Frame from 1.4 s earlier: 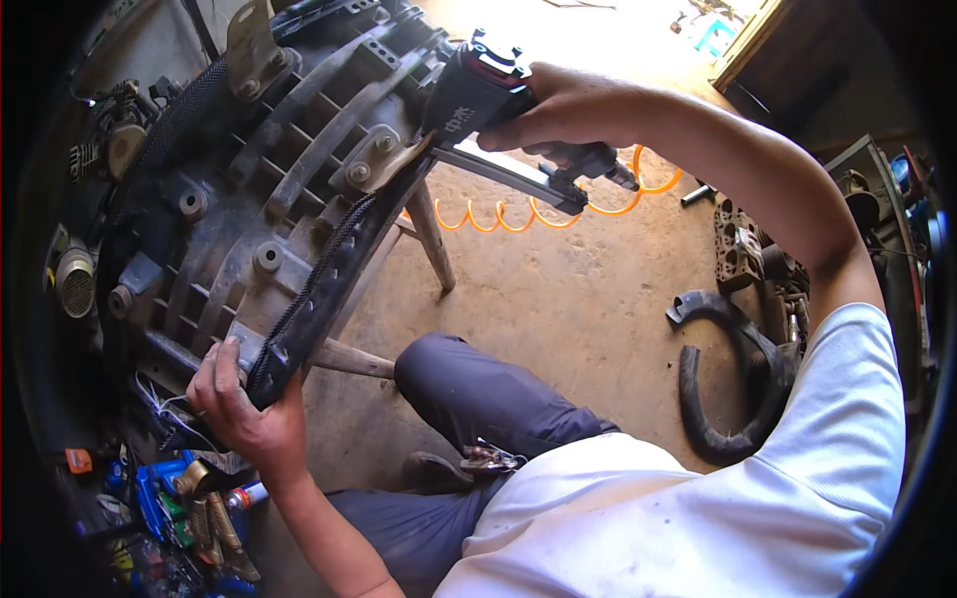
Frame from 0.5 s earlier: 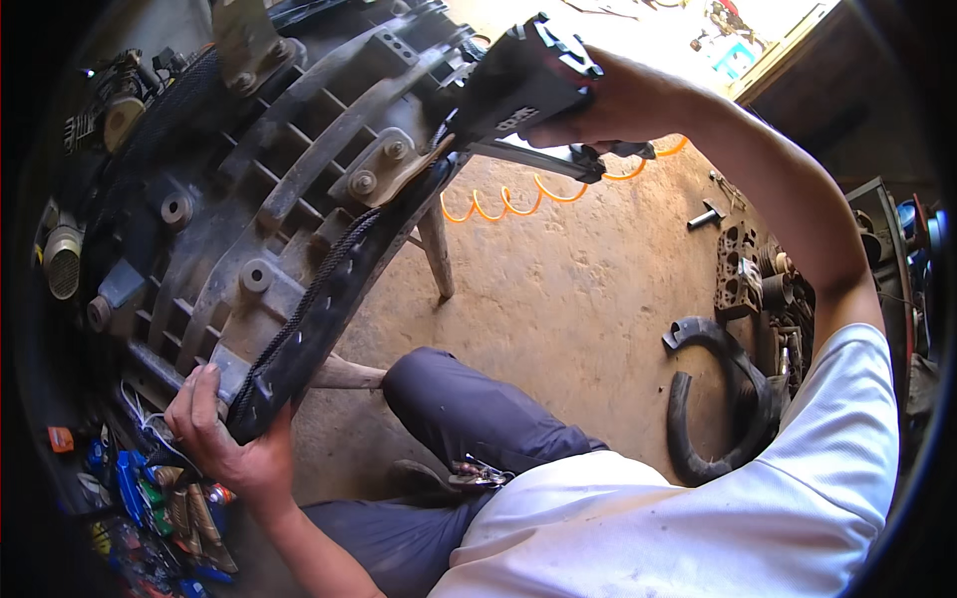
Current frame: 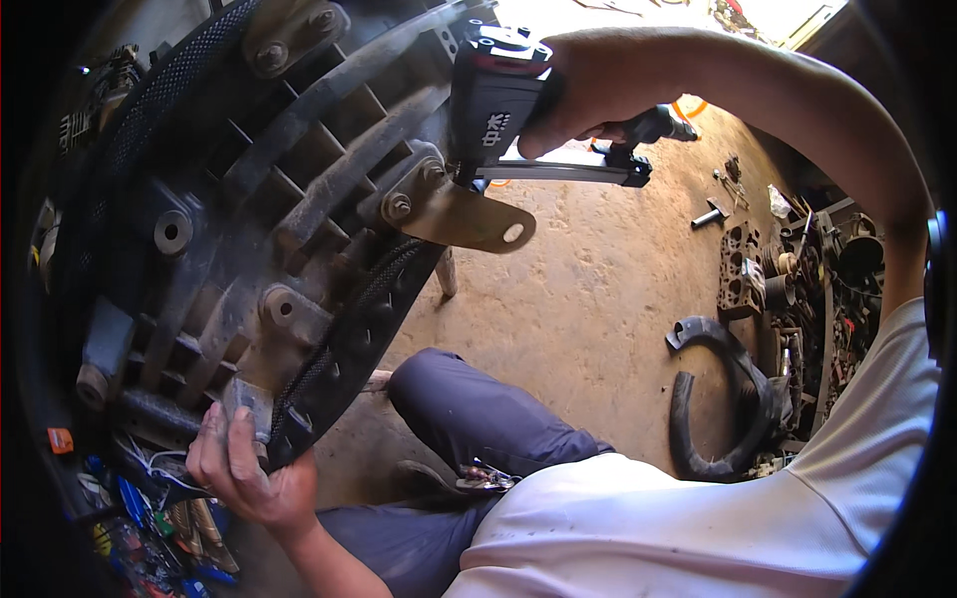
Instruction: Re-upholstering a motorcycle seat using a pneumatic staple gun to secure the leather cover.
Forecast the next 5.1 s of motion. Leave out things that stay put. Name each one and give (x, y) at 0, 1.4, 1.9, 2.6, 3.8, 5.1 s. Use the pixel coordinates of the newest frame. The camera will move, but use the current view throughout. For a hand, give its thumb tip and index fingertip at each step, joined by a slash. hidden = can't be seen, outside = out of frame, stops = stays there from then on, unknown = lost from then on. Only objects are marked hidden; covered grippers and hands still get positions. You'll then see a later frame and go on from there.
black motorcycle seat: (269, 202) (276, 196) (281, 196) (260, 209) (304, 188) (303, 211)
pneumatic staple gun: (531, 112) (538, 98) (614, 55) (546, 103) (543, 341) (552, 346)
left hand: (282, 409)/(237, 410) (286, 406)/(246, 408) (289, 402)/(254, 404) (288, 404)/(247, 408) (313, 410)/(228, 406) (351, 413)/(292, 312)
right hand: (530, 149)/(536, 134) (532, 144)/(560, 126) (582, 85)/(603, 87) (541, 138)/(567, 129) (545, 353)/(531, 333) (472, 196)/(457, 184)

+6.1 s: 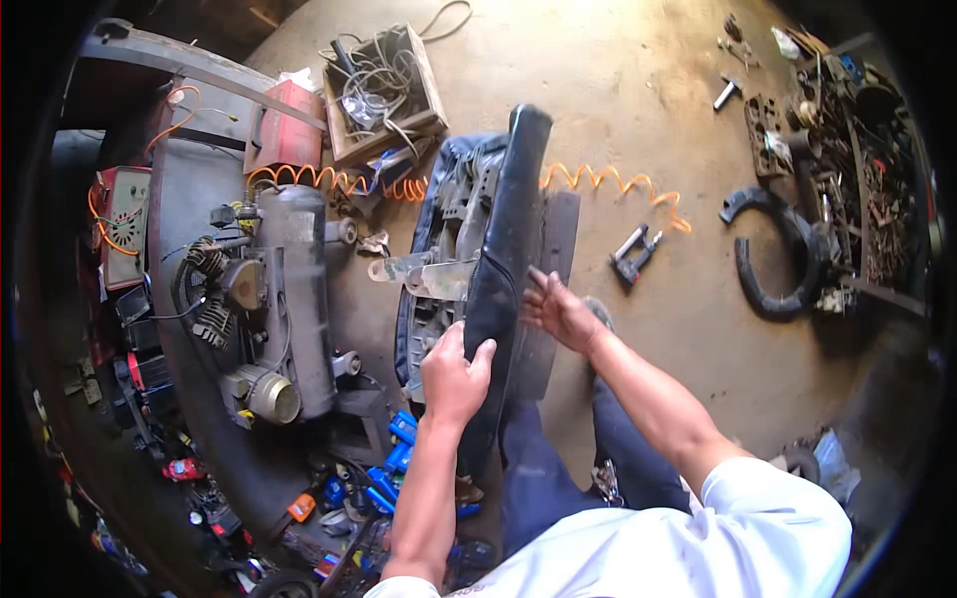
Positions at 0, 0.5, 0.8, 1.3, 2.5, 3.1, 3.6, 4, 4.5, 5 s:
black motorcycle seat: (471, 277) (533, 282) (506, 294) (516, 288) (511, 309) (517, 299) (530, 306) (526, 309) (521, 344) (517, 359)
left hand: (484, 343)/(463, 325) (407, 338)/(437, 335) (428, 321)/(461, 319) (440, 301)/(471, 300) (498, 420)/(548, 400) (513, 445)/(546, 407) (515, 183)/(577, 158) (531, 271)/(585, 251) (550, 321)/(566, 308) (551, 332)/(569, 320)
right hand: (538, 276)/(518, 271) (605, 312)/(569, 298) (588, 299)/(564, 298) (588, 293)/(569, 300) (563, 433)/(537, 418) (509, 424)/(522, 455) (501, 433)/(506, 457) (494, 440)/(498, 458) (498, 430)/(501, 452) (511, 430)/(511, 450)

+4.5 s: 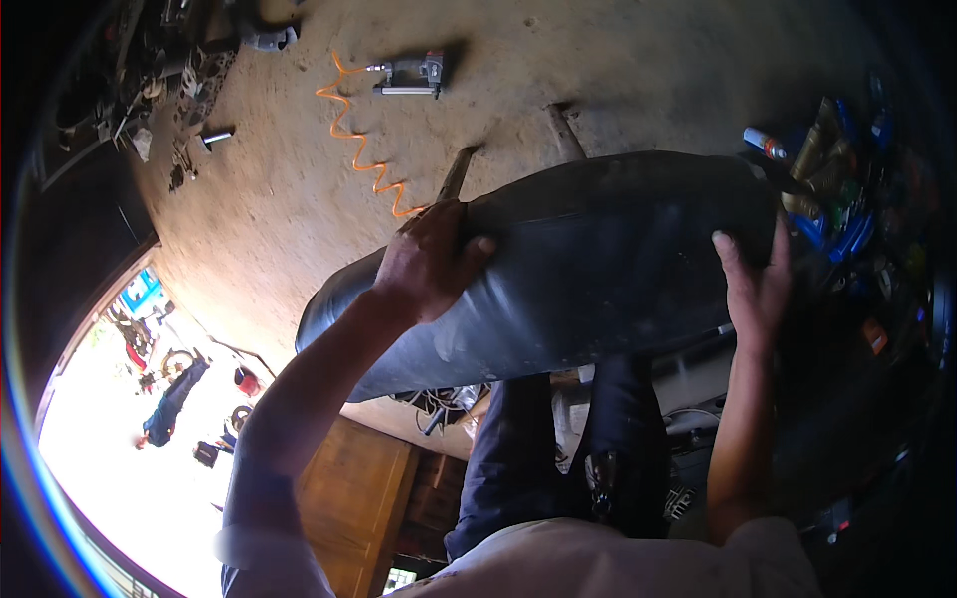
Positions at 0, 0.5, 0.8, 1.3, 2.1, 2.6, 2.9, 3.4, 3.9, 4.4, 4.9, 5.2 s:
black motorcycle seat: (546, 272) (569, 277) (579, 284) (598, 290) (635, 264) (630, 251) (633, 250) (619, 241) (578, 242) (594, 241) (578, 271) (564, 267)
left hand: (489, 242)/(466, 209) (503, 232)/(480, 197) (574, 212)/(531, 190) (675, 194)/(618, 175) (657, 180)/(655, 167) (714, 174)/(699, 196) (712, 204)/(700, 218) (709, 198)/(704, 204) (699, 184)/(701, 182) (627, 197)/(619, 139) (616, 273)/(585, 172) (611, 253)/(584, 174)
right hand: (721, 231)/(761, 193) (711, 225)/(754, 187) (706, 226)/(751, 188) (698, 234)/(756, 190) (708, 219)/(749, 180) (751, 184)/(727, 204) (760, 191)/(736, 211) (734, 206)/(742, 184) (689, 205)/(698, 178) (685, 184)/(702, 197) (682, 177)/(697, 185) (672, 168)/(690, 181)

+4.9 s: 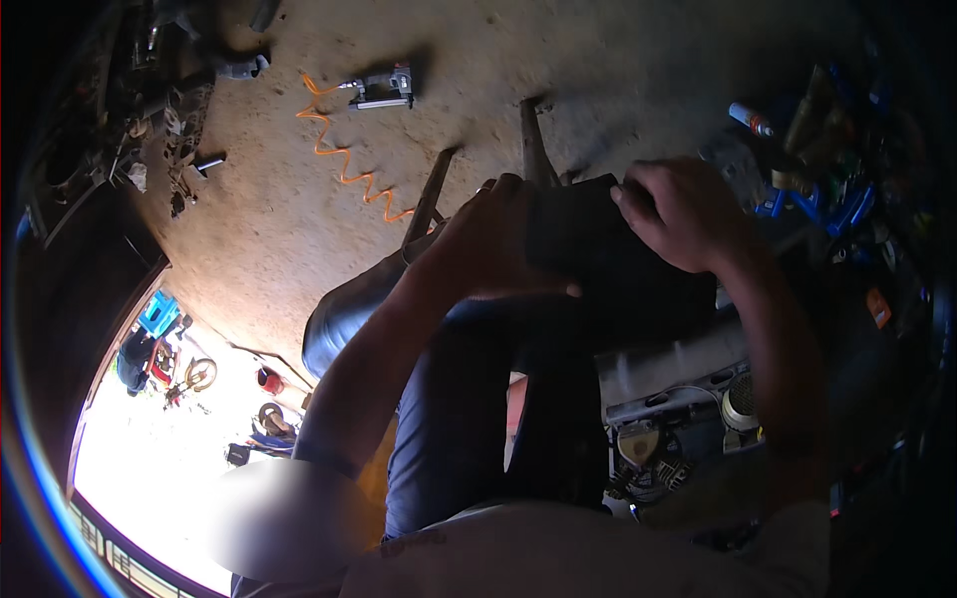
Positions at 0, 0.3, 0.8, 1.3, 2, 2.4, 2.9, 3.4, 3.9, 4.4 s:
black motorcycle seat: (523, 292) (515, 285) (522, 276) (540, 285) (567, 277) (558, 274) (609, 304) (620, 281) (576, 286) (515, 286)
left hand: (562, 289)/(533, 193) (557, 271)/(537, 191) (556, 169)/(546, 179) (596, 202)/(601, 199) (619, 189)/(622, 185) (628, 186)/(625, 182) (659, 210)/(608, 199) (660, 190)/(615, 200) (630, 135)/(618, 193) (564, 82)/(577, 109)
right hand: (619, 195)/(642, 198) (608, 187)/(635, 192) (609, 192)/(638, 207) (627, 186)/(637, 196) (600, 119)/(601, 144) (589, 94)/(592, 118) (644, 305)/(702, 261) (567, 306)/(635, 280) (648, 204)/(662, 195) (583, 198)/(619, 200)

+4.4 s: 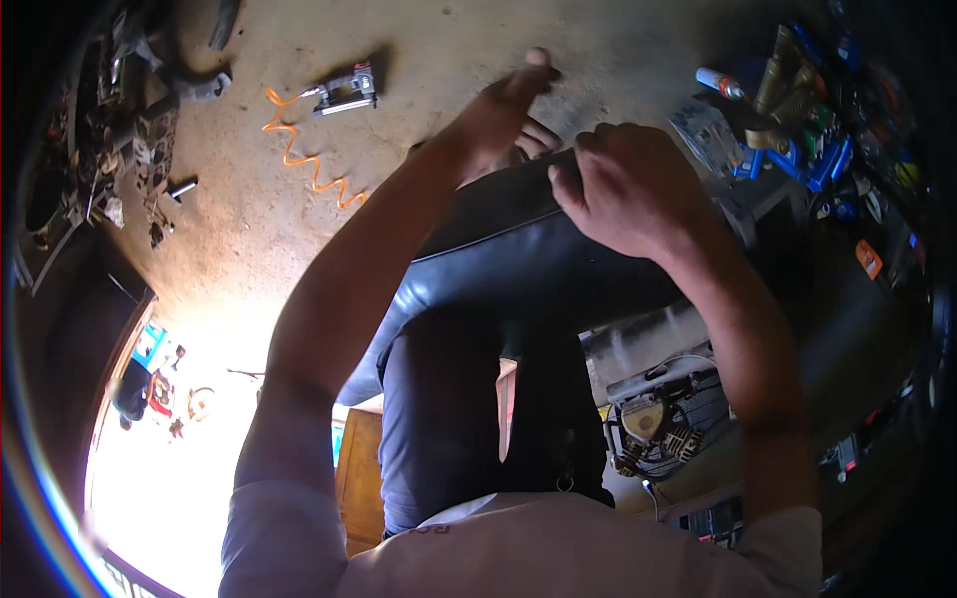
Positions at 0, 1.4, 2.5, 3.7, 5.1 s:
black motorcycle seat: (501, 269) (489, 257) (516, 268) (477, 272) (461, 288)
left hand: (532, 54)/(548, 84) (492, 187)/(488, 185) (530, 168)/(531, 160) (505, 110)/(514, 153) (310, 379)/(315, 357)
right hand: (563, 170)/(600, 170) (566, 165)/(604, 166) (562, 164)/(586, 151) (498, 200)/(531, 185) (493, 144)/(537, 125)

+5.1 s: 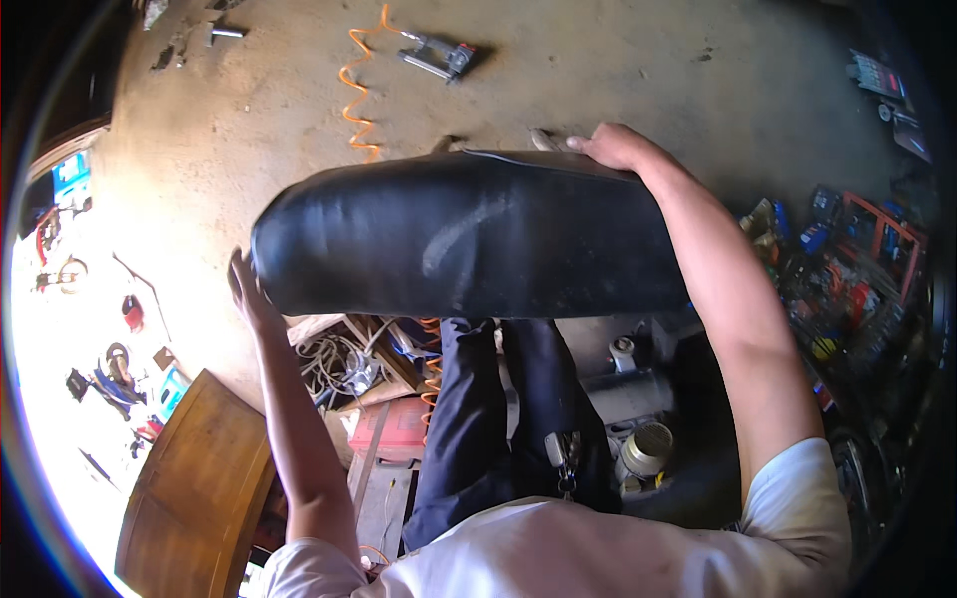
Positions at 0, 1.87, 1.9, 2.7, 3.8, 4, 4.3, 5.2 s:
black motorcycle seat: (471, 239) (439, 302) (443, 316) (496, 272) (497, 277) (491, 284) stops
left hand: (234, 264)/(246, 250) (590, 401)/(564, 384) (595, 404)/(568, 384) (660, 256)/(638, 243) (458, 224)/(470, 223) (458, 224)/(471, 223) (454, 235)/(464, 234) (445, 234)/(440, 243)
right hand: (564, 143)/(592, 153) (423, 356)/(400, 320) (421, 355)/(394, 320) (439, 211)/(419, 243) (406, 229)/(407, 249) (406, 247)/(410, 258) (401, 227)/(406, 243) (416, 238)/(404, 273)

